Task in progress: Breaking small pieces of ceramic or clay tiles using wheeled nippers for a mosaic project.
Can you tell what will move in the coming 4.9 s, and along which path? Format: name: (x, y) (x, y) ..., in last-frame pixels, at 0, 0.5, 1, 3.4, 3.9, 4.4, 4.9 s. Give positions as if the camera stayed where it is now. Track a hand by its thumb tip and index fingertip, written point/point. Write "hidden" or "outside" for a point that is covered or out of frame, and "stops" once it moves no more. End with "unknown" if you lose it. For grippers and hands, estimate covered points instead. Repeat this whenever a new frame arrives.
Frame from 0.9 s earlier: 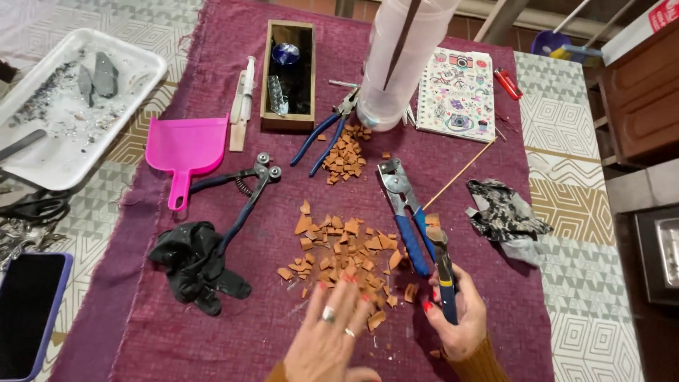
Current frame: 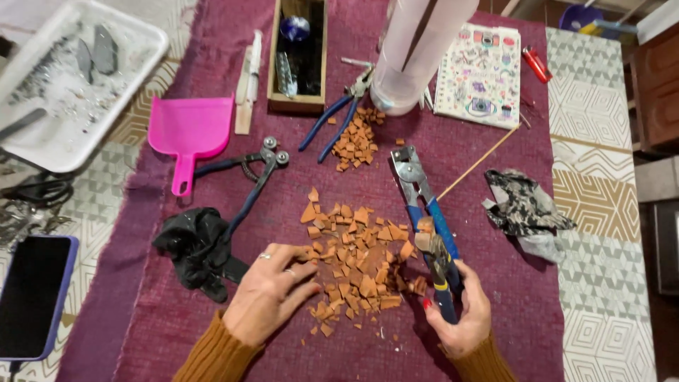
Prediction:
nippers with navy and yellow handles: (439, 272) (436, 274) (448, 267) hidden hidden (580, 268) (580, 268)
blue-handled tile cutter pliers: (420, 199) (420, 199) (420, 199) (420, 199) (420, 199) (420, 199) (397, 180)
grey tile shards: (98, 53) (98, 53) (98, 53) (98, 53) (69, 26) (75, 51) (374, 162)
pile of large terracotta fragments: (355, 260) (355, 264) (349, 255) hidden hidden (347, 247) (347, 247)
left hand: (311, 284)/(310, 266) (321, 276)/(329, 254) (388, 372)/(403, 336) (49, 46)/(29, 42) (70, 33)/(42, 16) (66, 54)/(61, 36) (374, 175)/(367, 136)

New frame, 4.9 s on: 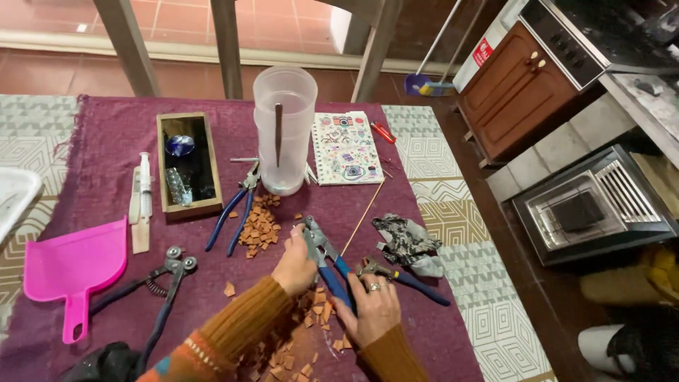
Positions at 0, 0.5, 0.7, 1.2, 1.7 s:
blue-handled tile cutter pliers: (329, 261) (435, 261) stops
grey tile shards: (311, 245) (422, 247) (418, 248) (408, 253) (408, 253)
left hand: (312, 258)/(302, 223) (420, 266)/(407, 232) (418, 270)/(413, 235) (297, 252)/(297, 248) (278, 269)/(278, 260)
right hand: (339, 299)/(353, 274) (439, 302)/(448, 285) (443, 305)/(452, 286) (372, 257)/(370, 242) (340, 274)/(335, 268)

